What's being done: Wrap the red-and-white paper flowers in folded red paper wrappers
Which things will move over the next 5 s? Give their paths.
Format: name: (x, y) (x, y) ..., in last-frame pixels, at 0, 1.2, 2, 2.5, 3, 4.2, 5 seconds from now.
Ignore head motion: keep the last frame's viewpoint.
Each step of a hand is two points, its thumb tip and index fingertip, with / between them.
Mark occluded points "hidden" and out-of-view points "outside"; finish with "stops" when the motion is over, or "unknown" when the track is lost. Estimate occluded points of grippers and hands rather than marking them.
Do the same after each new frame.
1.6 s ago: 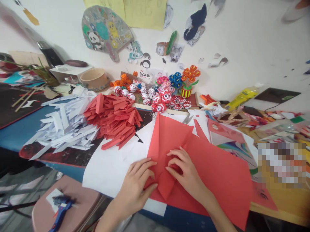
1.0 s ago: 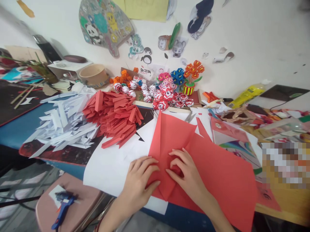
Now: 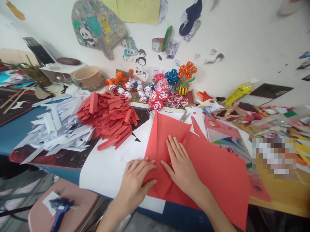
left hand: (154, 178)/(157, 168) (154, 177)/(157, 166) (153, 175)/(157, 166) (153, 175)/(154, 173) (153, 177)/(152, 182) stops
right hand: (163, 160)/(167, 140) (176, 172)/(169, 156) (193, 139)/(190, 126) (190, 148)/(184, 141) (183, 142)/(183, 144) (183, 143)/(180, 135) (186, 132)/(185, 124)

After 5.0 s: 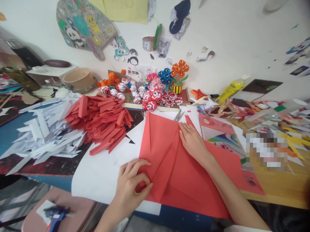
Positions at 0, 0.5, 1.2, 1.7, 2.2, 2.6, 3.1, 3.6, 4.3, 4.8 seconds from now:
folded red paper wrapper: (159, 151) (160, 151) (161, 151) (161, 153) (160, 152) (160, 151) (160, 152) (163, 156) (186, 151) (192, 98)
left hand: (147, 180)/(147, 187) (148, 180)/(148, 187) (148, 179)/(146, 185) (151, 183)/(148, 183) (144, 173)/(150, 167) (144, 171)/(151, 158) (142, 169)/(150, 159) (146, 150)/(141, 153) (169, 147)/(161, 154) (183, 118)/(179, 122)
right hand: (180, 132)/(179, 123) (175, 144)/(177, 131) (166, 175)/(167, 156) (171, 172)/(167, 155) (168, 175)/(165, 158) (163, 186)/(159, 166) (151, 195)/(155, 173) (179, 155)/(180, 157) (197, 166)/(189, 154) (190, 119)/(186, 118)

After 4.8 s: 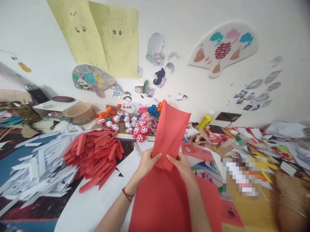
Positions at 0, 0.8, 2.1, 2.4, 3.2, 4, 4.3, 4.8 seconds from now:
folded red paper wrapper: (169, 136) (167, 134) (141, 157) (128, 153) (95, 136) (137, 116) (145, 119) (137, 116)
bunch of red-and-white paper flowers: (141, 130) (141, 130) hidden hidden hidden (160, 125) (165, 127) (156, 126)
left hand: (163, 153)/(161, 156) (162, 155)/(160, 154) (154, 202)/(152, 194) (141, 188)/(138, 182) (119, 159)/(114, 156) (143, 145)/(145, 139) (151, 150)/(146, 141) (151, 149)/(147, 141)
right hand: (168, 155)/(166, 152) (162, 159)/(165, 164) (152, 195)/(158, 205) (140, 199)/(142, 190) unknown

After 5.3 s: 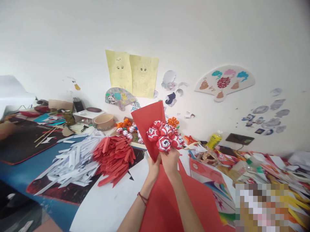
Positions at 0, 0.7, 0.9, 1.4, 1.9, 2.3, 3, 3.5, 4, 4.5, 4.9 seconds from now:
folded red paper wrapper: (149, 126) (143, 138) (144, 139) (140, 141) (133, 139) (141, 139) (164, 155) (164, 171) stops
bunch of red-and-white paper flowers: (164, 136) (168, 144) (166, 143) (165, 142) (160, 138) stops
left hand: (161, 153)/(161, 149) (150, 157)/(148, 154) (150, 160)/(148, 155) (146, 162)/(145, 156) (143, 161)/(141, 156) (147, 162)/(146, 156) (157, 179)/(155, 184) (165, 192)/(161, 198) (170, 197)/(166, 202) (168, 198)/(164, 200) (168, 198)/(164, 199)
right hand: (161, 147)/(160, 147) (168, 153)/(171, 157) (165, 150)/(168, 153) (165, 152)/(168, 155) (165, 148)/(166, 149) (167, 147)/(167, 145) (171, 183)/(174, 195) (178, 202)/(180, 201) (162, 225)/(160, 204) (162, 227)/(160, 206) (175, 220)/(170, 201)

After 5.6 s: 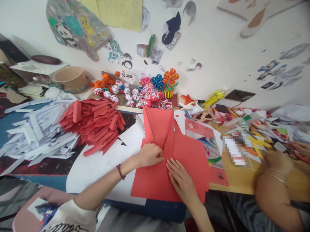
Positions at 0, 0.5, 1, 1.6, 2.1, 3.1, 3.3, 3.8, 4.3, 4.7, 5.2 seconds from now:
folded red paper wrapper: (159, 137) (159, 136) (160, 135) (159, 135) (158, 135) (157, 135) (157, 135) (159, 136) (165, 139) (164, 142) (165, 143)
left hand: (162, 158)/(157, 159) (163, 160)/(173, 156) (160, 159)/(170, 155) (159, 159)/(170, 156) (160, 159)/(170, 155) (160, 159)/(170, 155) (160, 159)/(170, 155) (163, 160)/(170, 158) (140, 142)/(142, 140) (159, 167)/(162, 155) (156, 168)/(161, 161)
right hand: (172, 173)/(166, 164) (172, 173)/(166, 164) (176, 158)/(169, 150) (172, 132)/(167, 125) (174, 131)/(169, 124) (171, 122)/(168, 114) (170, 117)/(168, 112) (172, 137)/(175, 141) (175, 144)/(177, 148) (175, 158)/(180, 145) (178, 171)/(171, 162)

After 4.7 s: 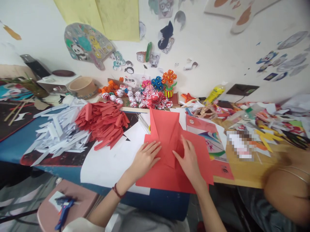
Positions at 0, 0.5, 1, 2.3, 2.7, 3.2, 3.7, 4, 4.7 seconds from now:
left hand: (160, 158)/(162, 148) (158, 160)/(162, 153) (158, 161)/(162, 154) (156, 160)/(166, 160) (156, 160)/(165, 160) (157, 163)/(166, 161) (155, 163)/(165, 161) stops
right hand: (175, 150)/(179, 138) (178, 162)/(171, 154) (166, 156)/(166, 152) (164, 153)/(166, 154) (165, 152)/(161, 149) (179, 170)/(173, 161) (179, 177)/(170, 167) (180, 168)/(171, 160) (179, 140)/(174, 133)

